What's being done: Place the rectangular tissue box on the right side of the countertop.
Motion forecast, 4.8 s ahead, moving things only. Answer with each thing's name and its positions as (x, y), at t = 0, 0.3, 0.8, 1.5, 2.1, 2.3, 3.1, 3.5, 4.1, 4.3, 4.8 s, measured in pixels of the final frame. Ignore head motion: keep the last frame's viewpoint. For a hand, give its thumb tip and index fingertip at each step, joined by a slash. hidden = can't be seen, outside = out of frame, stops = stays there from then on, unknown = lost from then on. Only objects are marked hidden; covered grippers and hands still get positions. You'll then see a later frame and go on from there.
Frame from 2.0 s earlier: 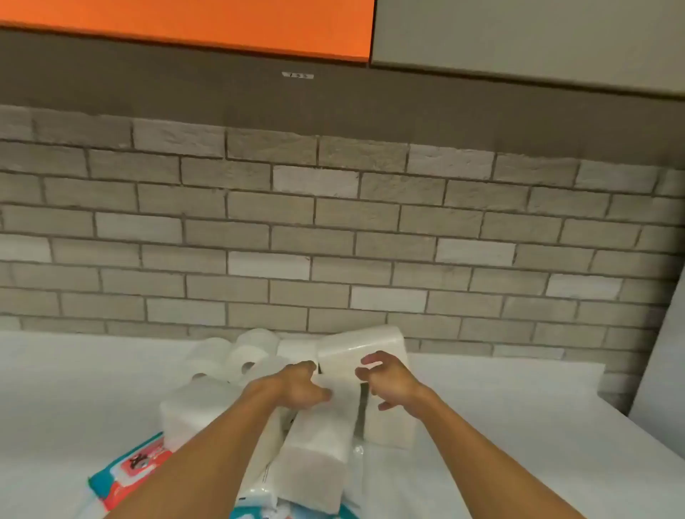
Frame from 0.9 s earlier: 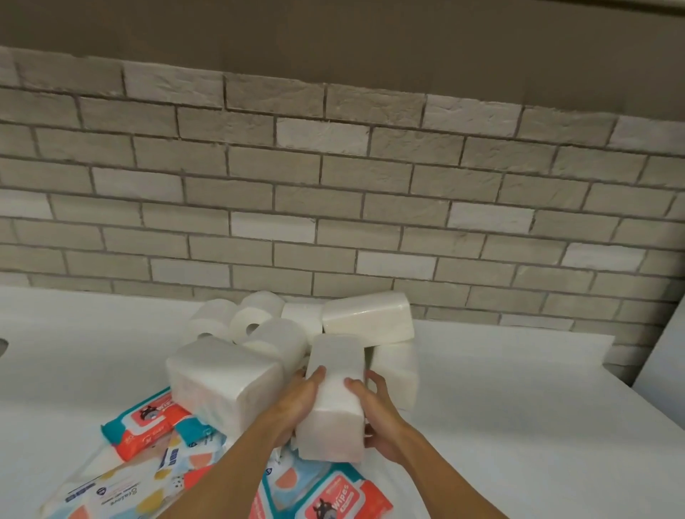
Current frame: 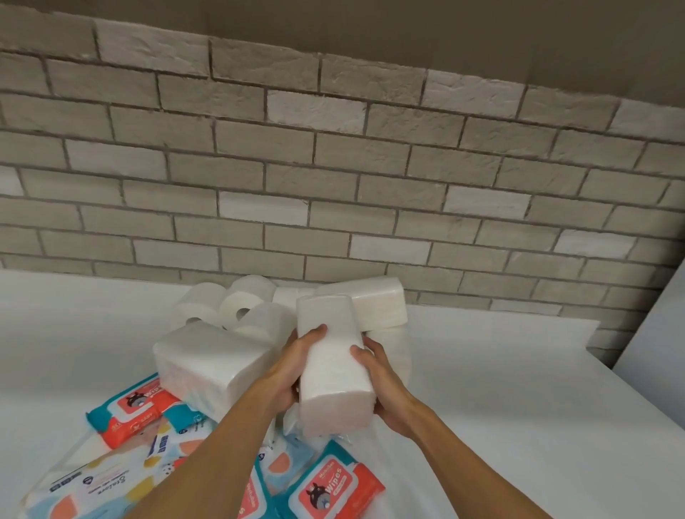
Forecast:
white rectangular tissue pack: (333, 366) (326, 355) (338, 346) (347, 340) (355, 345) (355, 346) (351, 347) (382, 336) (485, 360) (520, 367) (575, 395)
white rectangular tissue pack: (370, 301) (370, 301) (370, 301) (382, 298) (385, 304) (388, 305) (404, 307) (451, 307) (563, 349) (604, 359) (652, 377)
left hand: (331, 329)/(326, 334) (321, 318)/(318, 324) (325, 312)/(313, 317) (331, 313)/(319, 317) (341, 318)/(325, 324) (344, 319)/(323, 332) (342, 317)/(322, 325) (372, 309)/(366, 318) (475, 324)/(462, 342) (509, 332)/(498, 353) (563, 359)/(533, 373)
right hand: (352, 345)/(357, 335) (363, 319)/(356, 327) (378, 285)/(374, 282) (380, 301)/(375, 278) (382, 314)/(387, 277) (382, 321)/(390, 282) (398, 324)/(413, 293) (449, 328)/(475, 301) (557, 368)/(595, 348) (596, 377)/(635, 358) (642, 390)/(672, 374)

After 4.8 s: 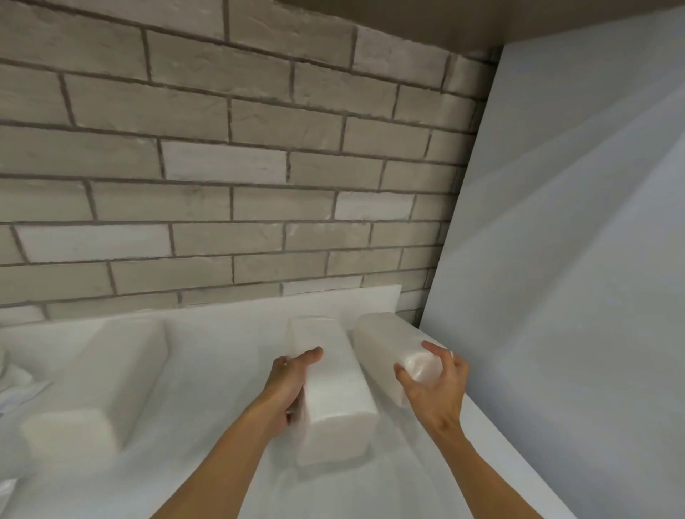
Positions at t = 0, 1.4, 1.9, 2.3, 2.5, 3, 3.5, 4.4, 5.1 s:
white rectangular tissue pack: (332, 391) (362, 363) (367, 345) (366, 339) (367, 338) (367, 335) (360, 327) stops
white rectangular tissue pack: (394, 354) (402, 335) (403, 321) stops
left hand: (318, 350)/(304, 368) (360, 352)/(336, 328) (369, 334)/(345, 315) (370, 329)/(345, 312) (370, 327)/(346, 309) (373, 324)/(349, 307) (344, 336)/(334, 320) outside outside
right hand: (395, 367)/(422, 341) (418, 342)/(424, 329) (421, 327)/(428, 316) (421, 326)/(427, 314) (420, 326)/(427, 314) (418, 324)/(424, 312) (407, 329)/(409, 318) (38, 451)/(21, 431) outside

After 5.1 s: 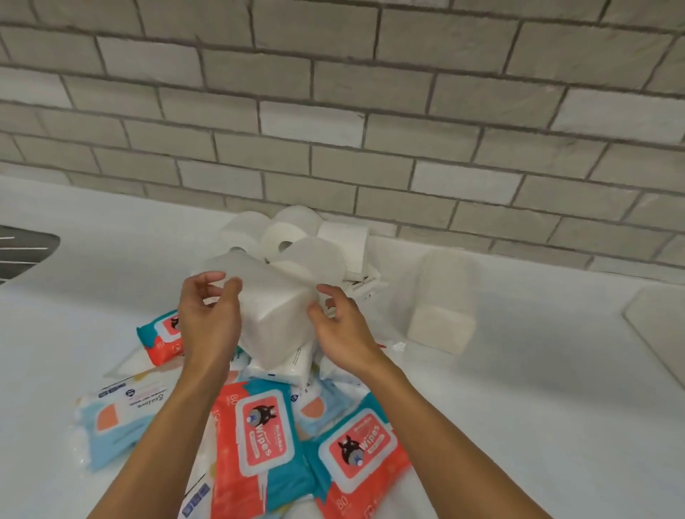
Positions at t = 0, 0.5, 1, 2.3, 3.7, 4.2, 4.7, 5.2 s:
white rectangular tissue pack: (265, 305) (250, 305) (278, 290) (344, 328) (543, 314) outside outside outside
white rectangular tissue pack: (444, 302) (444, 302) (444, 302) (419, 299) (675, 332) outside outside outside
left hand: (233, 276)/(220, 271) (249, 286)/(207, 298) (277, 312)/(189, 250) (350, 311)/(347, 307) (607, 301)/(574, 299) outside outside outside
right hand: (310, 298)/(316, 280) (278, 284)/(289, 287) (304, 289)/(314, 287) (415, 285)/(446, 292) outside outside outside outside

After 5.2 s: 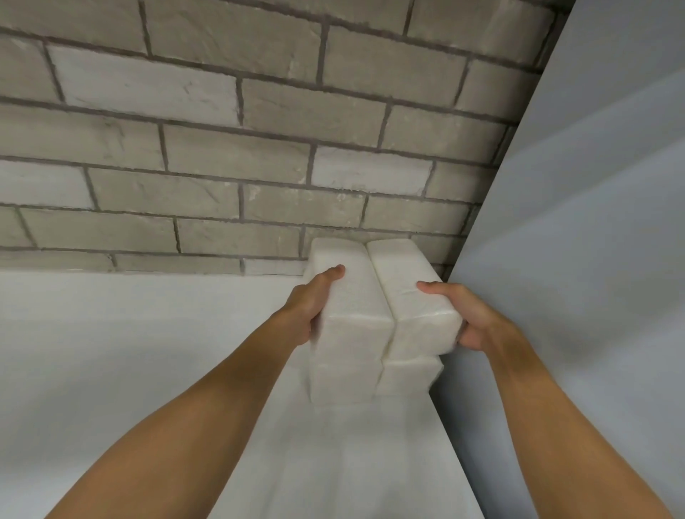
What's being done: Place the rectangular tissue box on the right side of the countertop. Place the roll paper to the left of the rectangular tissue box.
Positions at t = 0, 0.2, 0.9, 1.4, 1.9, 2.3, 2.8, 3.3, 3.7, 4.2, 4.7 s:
left hand: (345, 267)/(338, 291) (346, 267)/(342, 292) (322, 273)/(327, 284) (319, 289)/(350, 298) (312, 295)/(329, 299) (272, 329)/(276, 314) (28, 397)/(29, 338) outside outside outside outside
right hand: (416, 287)/(412, 294) (414, 287)/(411, 296) (442, 281)/(421, 291) (465, 306)/(429, 304) (473, 317)/(438, 311) (436, 342)/(434, 334) (145, 366)/(134, 342) outside outside outside outside

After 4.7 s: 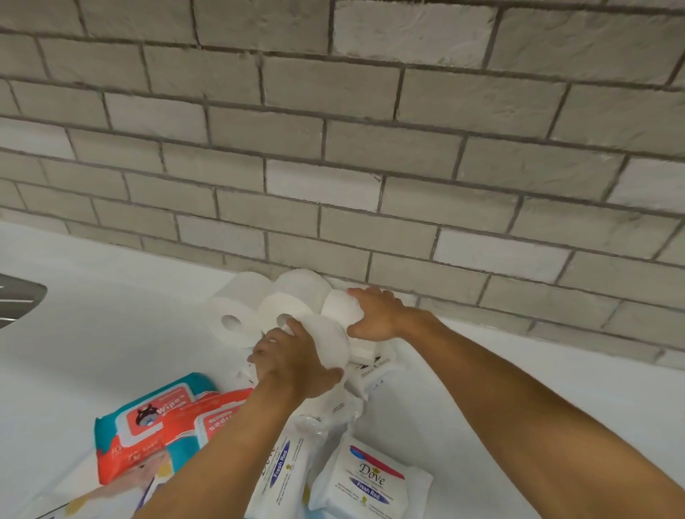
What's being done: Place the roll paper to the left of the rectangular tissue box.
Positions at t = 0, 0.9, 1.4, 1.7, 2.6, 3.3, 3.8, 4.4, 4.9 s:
white toilet paper roll: (316, 345) (304, 354) (294, 364) (290, 370) (497, 405) (605, 425) (614, 408) (623, 407) (630, 411)
white toilet paper roll: (351, 319) (349, 321) (371, 341) (406, 370) (668, 457) outside outside outside outside
left hand: (342, 371)/(287, 316) (328, 373)/(273, 325) (315, 385)/(258, 350) (311, 392)/(256, 345) (566, 463)/(480, 374) (663, 460)/(574, 386) (676, 453)/(584, 378) (669, 456)/(594, 387) (661, 451)/(596, 386)
right hand: (348, 331)/(349, 286) (345, 363)/(362, 297) (360, 388)/(401, 308) (389, 424)/(452, 342) (673, 490)/outside outside outside outside outside

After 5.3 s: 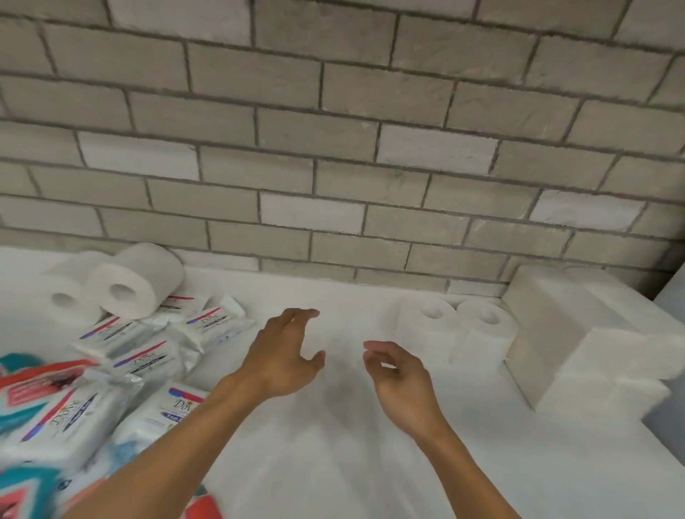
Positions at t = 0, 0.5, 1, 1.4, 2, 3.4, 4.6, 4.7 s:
white toilet paper roll: (73, 289) (73, 289) (84, 290) (93, 292) (93, 294) (198, 311) (397, 293) (407, 292)
white toilet paper roll: (135, 280) (135, 280) (143, 283) (151, 288) (157, 287) (287, 343) (504, 309) (505, 303)
left hand: (327, 346)/(318, 305) (129, 303)/(131, 270) (74, 263)/(64, 248) (84, 263)/(67, 271) (90, 277)/(69, 285) (122, 317)/(191, 311) (424, 308)/(376, 263) (435, 306)/(387, 263)
right hand: (370, 353)/(363, 345) (172, 304)/(168, 303) (131, 252)/(168, 268) (101, 249)/(165, 274) (106, 247)/(153, 277) (223, 354)/(281, 326) (479, 307)/(538, 299) (480, 302)/(542, 293)

